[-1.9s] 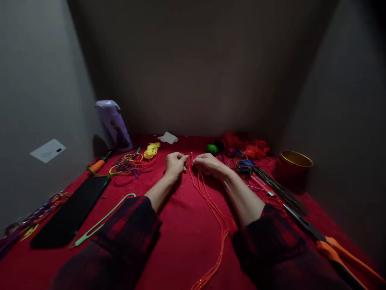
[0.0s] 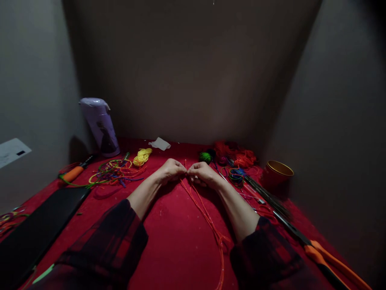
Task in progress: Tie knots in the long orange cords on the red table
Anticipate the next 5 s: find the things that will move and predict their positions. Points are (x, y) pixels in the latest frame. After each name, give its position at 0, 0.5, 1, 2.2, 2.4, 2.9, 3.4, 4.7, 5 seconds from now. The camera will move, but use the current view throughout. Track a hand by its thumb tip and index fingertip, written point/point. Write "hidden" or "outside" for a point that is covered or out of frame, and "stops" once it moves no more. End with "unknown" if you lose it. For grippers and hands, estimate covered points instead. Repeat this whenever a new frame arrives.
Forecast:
left hand: (188, 170)/(186, 172) (188, 170)/(185, 173) (188, 171)/(185, 173) (189, 173)/(184, 174) (187, 173)/(185, 176) (187, 174)/(184, 177) (187, 174)/(183, 175) (189, 187)/(191, 186) (186, 172)/(180, 173)

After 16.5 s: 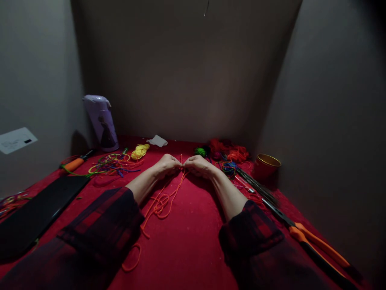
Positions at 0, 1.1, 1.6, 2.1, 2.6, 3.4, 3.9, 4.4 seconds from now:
long orange cords: (163, 202) (165, 200) (175, 210) (177, 210) (176, 207) (177, 206) (177, 202) (176, 200)
right hand: (182, 165)/(186, 167) (178, 180)/(178, 184) outside (184, 157)/(184, 163) (180, 162)/(183, 166) (181, 167)/(186, 168) stops

